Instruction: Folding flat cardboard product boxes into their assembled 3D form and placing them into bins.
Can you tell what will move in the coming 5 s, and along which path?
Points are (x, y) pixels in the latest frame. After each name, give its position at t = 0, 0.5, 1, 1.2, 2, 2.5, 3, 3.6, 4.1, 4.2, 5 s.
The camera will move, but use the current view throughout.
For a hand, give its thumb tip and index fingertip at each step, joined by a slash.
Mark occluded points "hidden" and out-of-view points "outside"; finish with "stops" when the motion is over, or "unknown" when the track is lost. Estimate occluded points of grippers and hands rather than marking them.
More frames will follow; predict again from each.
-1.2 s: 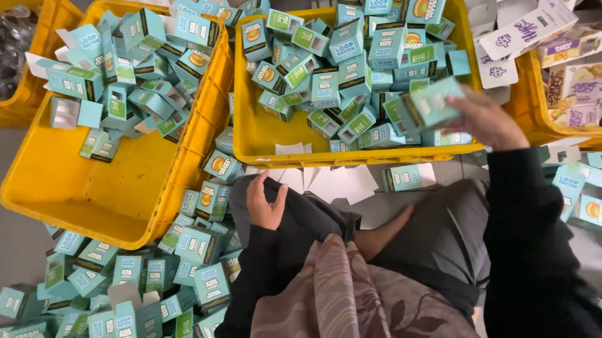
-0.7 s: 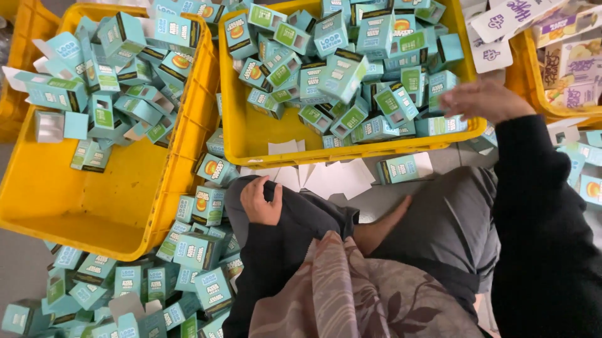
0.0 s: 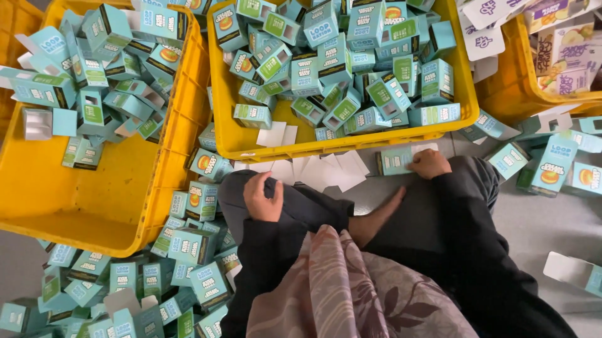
teal box with open white flap: (399, 161) (282, 171) (224, 178) (226, 177) (228, 175) (230, 174) (232, 171) (266, 164) (286, 157) (292, 155) (315, 173)
small white cardboard insert: (272, 134) (272, 134) (264, 138) (267, 141) (272, 147) (285, 144) (289, 145) (277, 149) hidden hidden hidden
left hand: (280, 180)/(272, 172) (301, 183)/(272, 169) (245, 175)/(218, 181) (246, 175)/(221, 180) (247, 172)/(221, 178) (251, 173)/(224, 179) (252, 174)/(224, 177) (282, 163)/(256, 156) (297, 151)/(275, 151) (300, 152)/(279, 150) (329, 175)/(306, 159)
right hand: (407, 166)/(413, 164) (328, 176)/(316, 164) (287, 132)/(280, 133) (283, 135)/(279, 137) (282, 147)/(285, 149) (291, 152)/(285, 132) (290, 145)/(289, 141) (277, 154)/(268, 156) (298, 153)/(307, 165) (309, 155)/(316, 165) (320, 195)/(315, 172)

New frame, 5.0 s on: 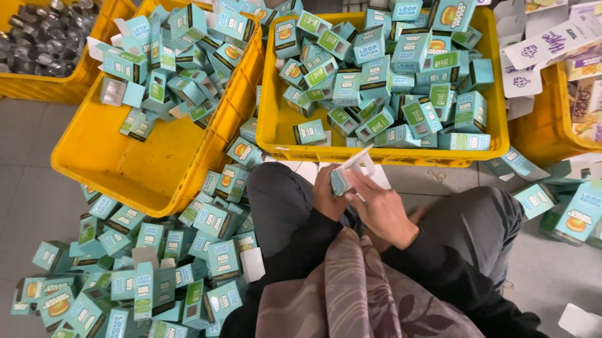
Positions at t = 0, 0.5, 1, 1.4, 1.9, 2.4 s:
teal box with open white flap: (348, 176) (383, 212) (389, 219) (386, 221) (387, 223) (397, 195)
left hand: (359, 183)/(340, 165) (377, 209)/(364, 180) (394, 221)/(376, 177) (390, 220)/(384, 187) (388, 214)/(380, 211) (396, 190)/(379, 150)
right hand: (349, 196)/(348, 174) (394, 204)/(406, 177) (393, 209)/(395, 205) (398, 212)/(406, 180) (403, 208)/(406, 211) (414, 186)/(425, 154)

